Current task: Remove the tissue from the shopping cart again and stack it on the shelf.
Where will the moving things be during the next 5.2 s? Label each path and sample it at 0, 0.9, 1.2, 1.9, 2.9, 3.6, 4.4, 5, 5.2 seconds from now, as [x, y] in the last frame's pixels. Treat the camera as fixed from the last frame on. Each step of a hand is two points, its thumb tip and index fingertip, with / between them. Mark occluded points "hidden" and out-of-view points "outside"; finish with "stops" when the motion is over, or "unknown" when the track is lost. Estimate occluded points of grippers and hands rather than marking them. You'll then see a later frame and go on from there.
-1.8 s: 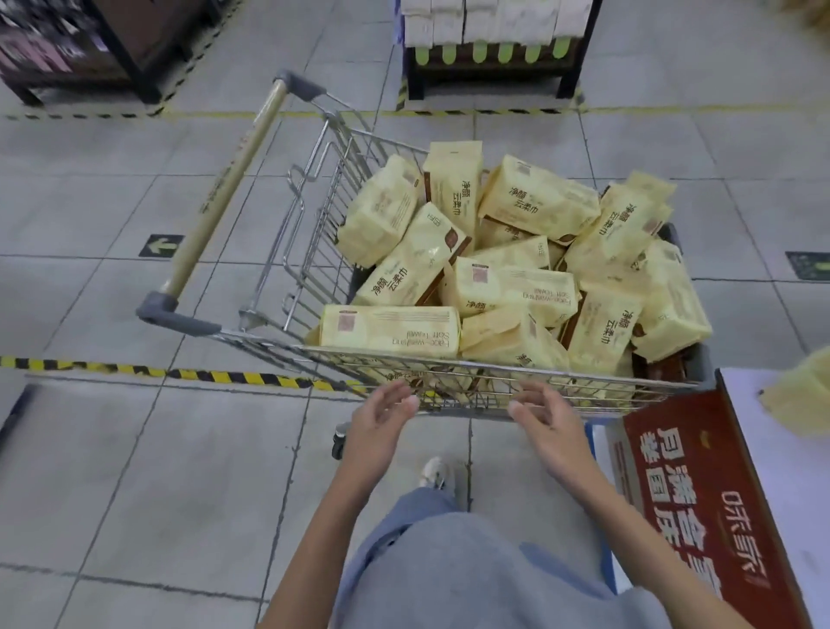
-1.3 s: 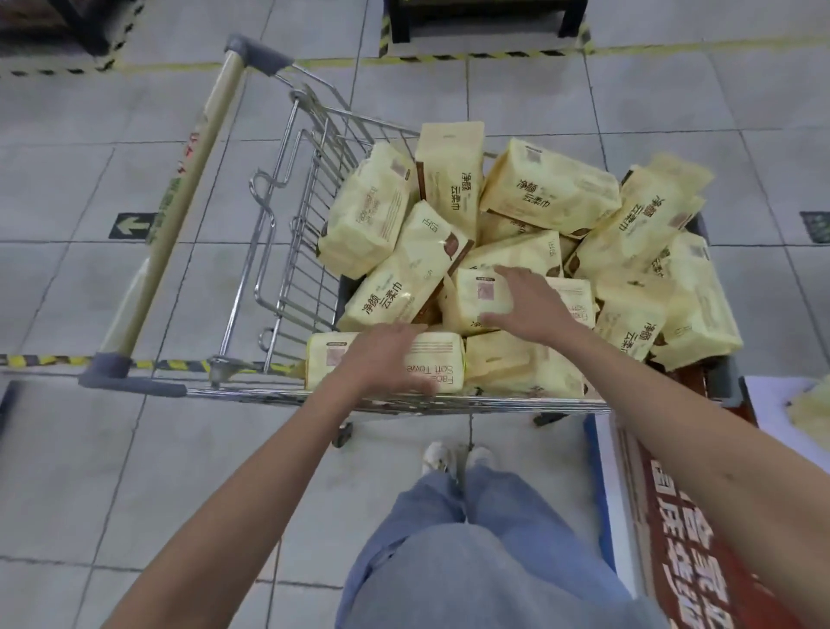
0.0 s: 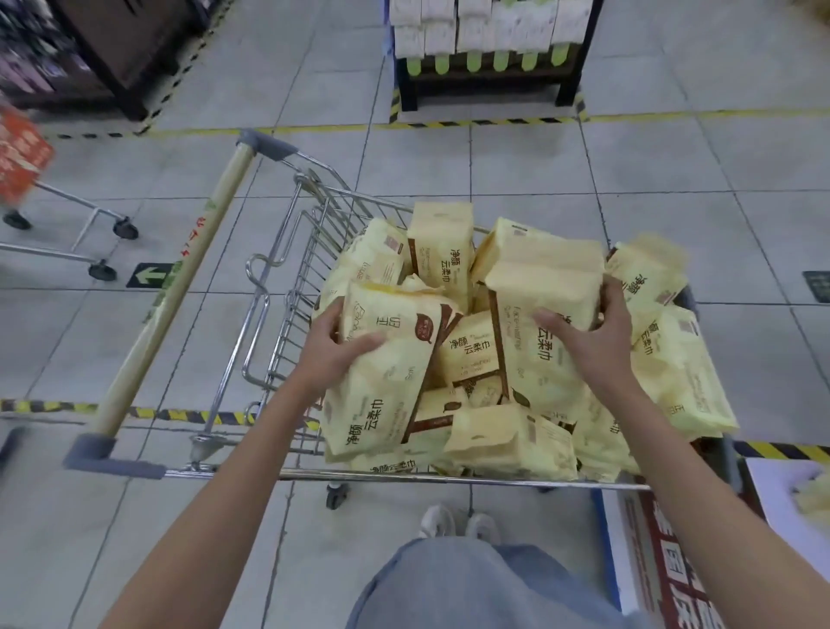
yellow tissue pack: [383, 370] [517, 419] [522, 436] outside outside hidden hidden hidden hidden
yellow tissue pack: [545, 324] [706, 526] [669, 615] outside hidden hidden hidden hidden hidden
left hand: [386, 337]/[371, 304] [500, 342]/[528, 361] [532, 349]/[558, 379] outside outside unknown
right hand: [526, 310]/[573, 275] [772, 491]/[754, 472] [753, 613]/[746, 594] outside unknown

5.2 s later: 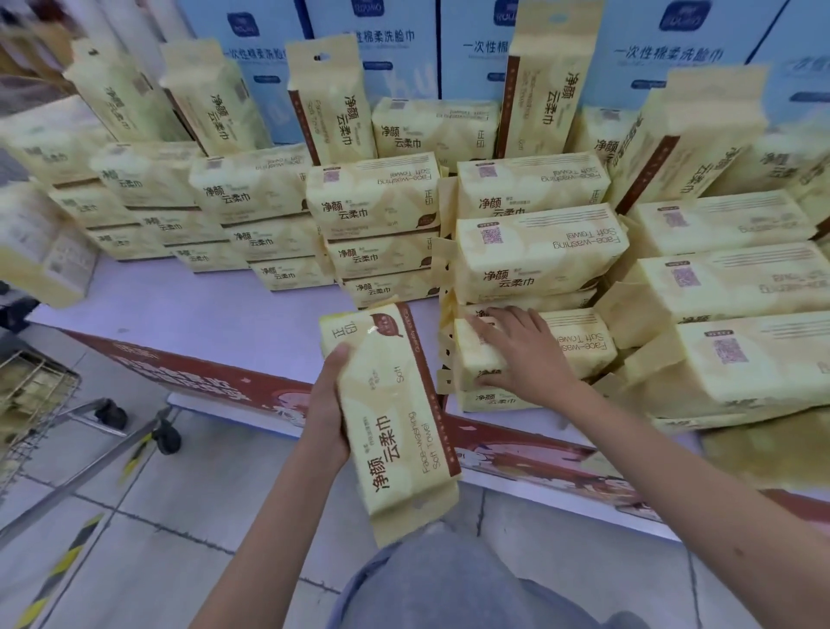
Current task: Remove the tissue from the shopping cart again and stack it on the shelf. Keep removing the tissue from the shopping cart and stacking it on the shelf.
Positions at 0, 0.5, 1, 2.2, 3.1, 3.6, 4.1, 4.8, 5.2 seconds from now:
yellow tissue pack: [389, 415] [420, 358] [519, 311] [543, 306] hidden hidden hidden hidden hidden
left hand: [353, 349]/[384, 356] [469, 308]/[440, 279] [444, 306]/[427, 306] [417, 351]/[406, 338] outside outside outside outside outside
right hand: [474, 381]/[471, 312] [449, 257]/[461, 269] [591, 280]/[580, 285] [527, 367]/[532, 361] outside/[313, 627] [123, 600]/[132, 582] [50, 486]/[65, 479] outside outside

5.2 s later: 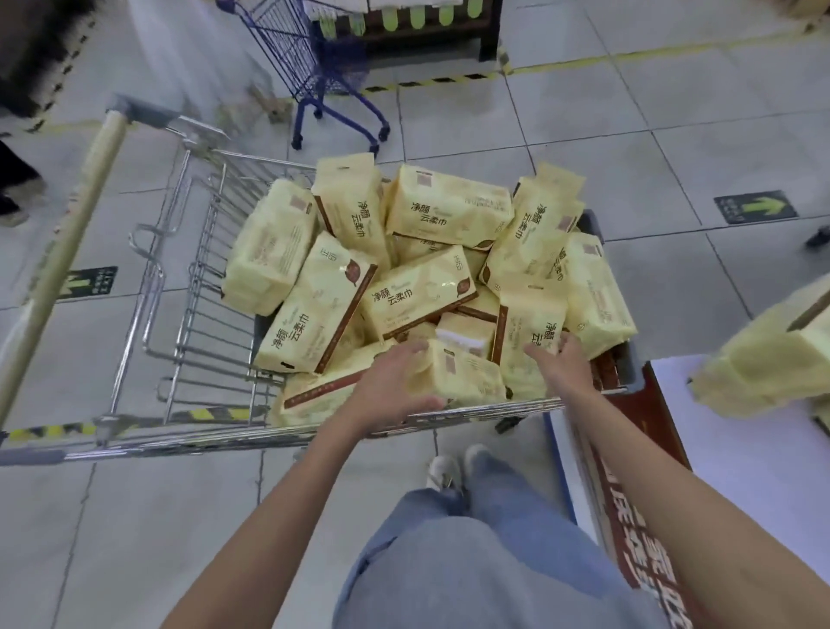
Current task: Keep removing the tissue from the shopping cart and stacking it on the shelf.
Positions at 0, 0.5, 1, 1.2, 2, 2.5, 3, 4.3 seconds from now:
yellow tissue pack: [456, 374] [454, 366] [453, 358] [436, 346] [462, 301] [482, 360] [564, 600] outside
yellow tissue pack: [529, 331] [530, 335] [528, 341] [535, 326] [636, 318] [599, 520] outside outside
left hand: [448, 400]/[428, 338] [447, 366]/[429, 322] [455, 352]/[429, 316] [431, 320]/[399, 302] [405, 276]/[424, 288] [426, 301]/[445, 324] [559, 516]/[565, 547] outside
right hand: [522, 343]/[547, 333] [512, 348]/[535, 332] [504, 346]/[543, 326] [512, 332]/[558, 306] [630, 317]/[669, 300] [593, 514]/[650, 534] outside outside

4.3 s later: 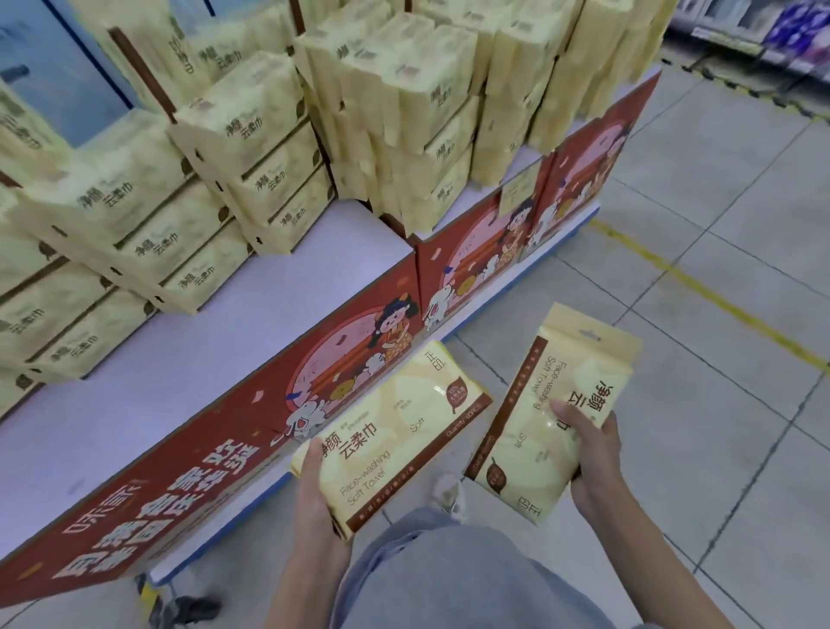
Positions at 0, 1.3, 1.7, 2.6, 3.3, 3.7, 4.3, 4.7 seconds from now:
yellow tissue pack: [389, 437] [319, 286] [265, 296] [281, 311] [270, 276] [266, 233] [297, 166] [306, 170]
yellow tissue pack: [555, 412] [400, 221] [308, 200] [310, 207] [320, 200] [332, 200] stops
left hand: [325, 438]/[349, 437] [279, 310]/[296, 303] [222, 320]/[239, 313] [239, 326]/[258, 336] [226, 294]/[243, 296] [215, 230]/[217, 253] [293, 180]/[255, 175] [307, 189]/[262, 179]
right hand: [546, 407]/[570, 393] [394, 230]/[397, 213] [305, 220]/[306, 190] [316, 240]/[311, 190] [312, 192]/[327, 215] [309, 182]/[329, 221] [310, 145]/[321, 156] [326, 150]/[334, 161]

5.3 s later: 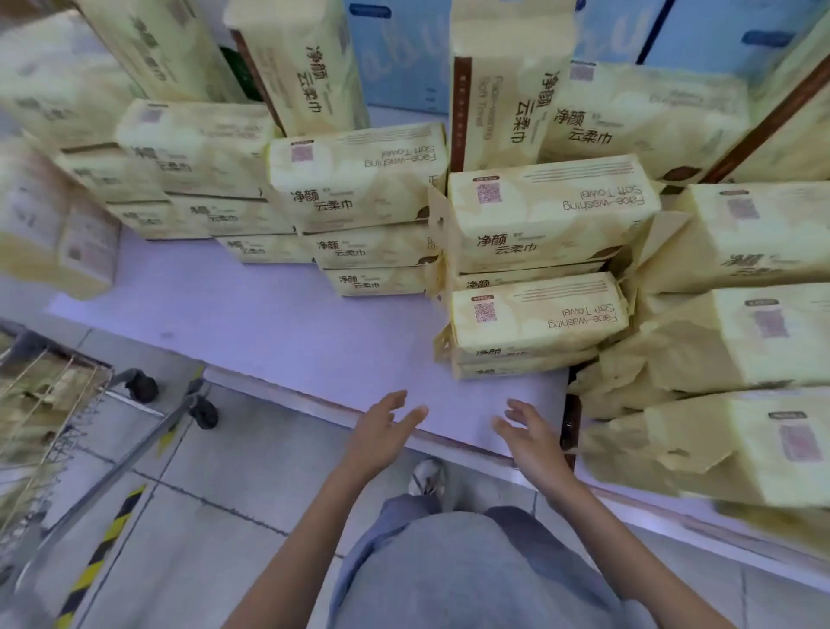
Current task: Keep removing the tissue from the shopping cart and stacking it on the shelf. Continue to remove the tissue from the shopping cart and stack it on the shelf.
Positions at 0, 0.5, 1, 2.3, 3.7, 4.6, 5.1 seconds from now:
left hand: [424, 404]/[407, 388] [369, 627]/[352, 607] outside outside outside outside outside
right hand: [492, 412]/[503, 397] [441, 551]/[438, 515] outside/[239, 610] outside outside outside outside

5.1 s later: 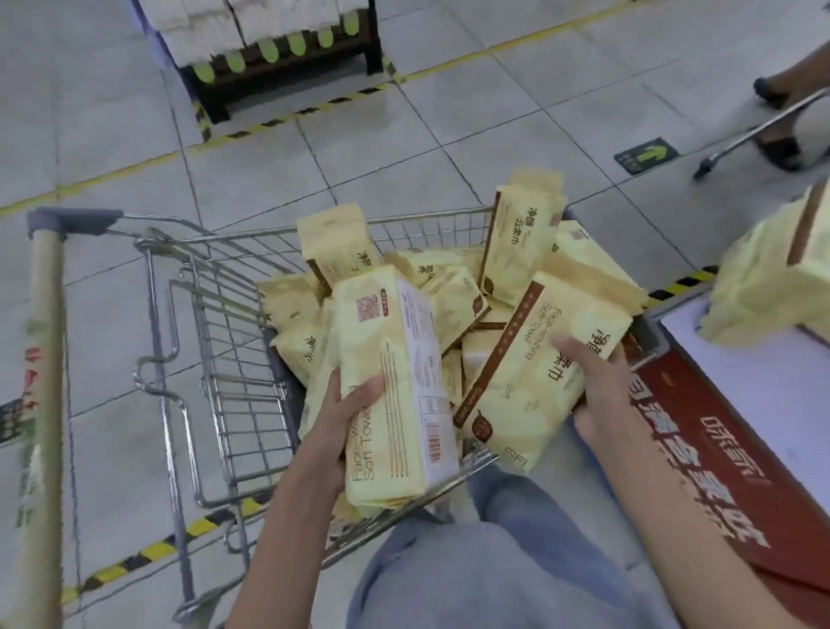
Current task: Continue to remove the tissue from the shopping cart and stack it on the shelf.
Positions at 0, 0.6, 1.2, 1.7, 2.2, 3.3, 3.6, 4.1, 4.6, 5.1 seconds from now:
yellow tissue pack: [393, 386] [549, 471] outside outside outside outside outside outside outside outside
yellow tissue pack: [547, 363] [681, 605] outside outside outside outside outside outside outside outside
left hand: [388, 393]/[383, 362] [554, 476]/[545, 443] outside outside outside outside outside outside outside outside
right hand: [548, 342]/[572, 318] [708, 597]/[738, 573] outside outside outside unknown

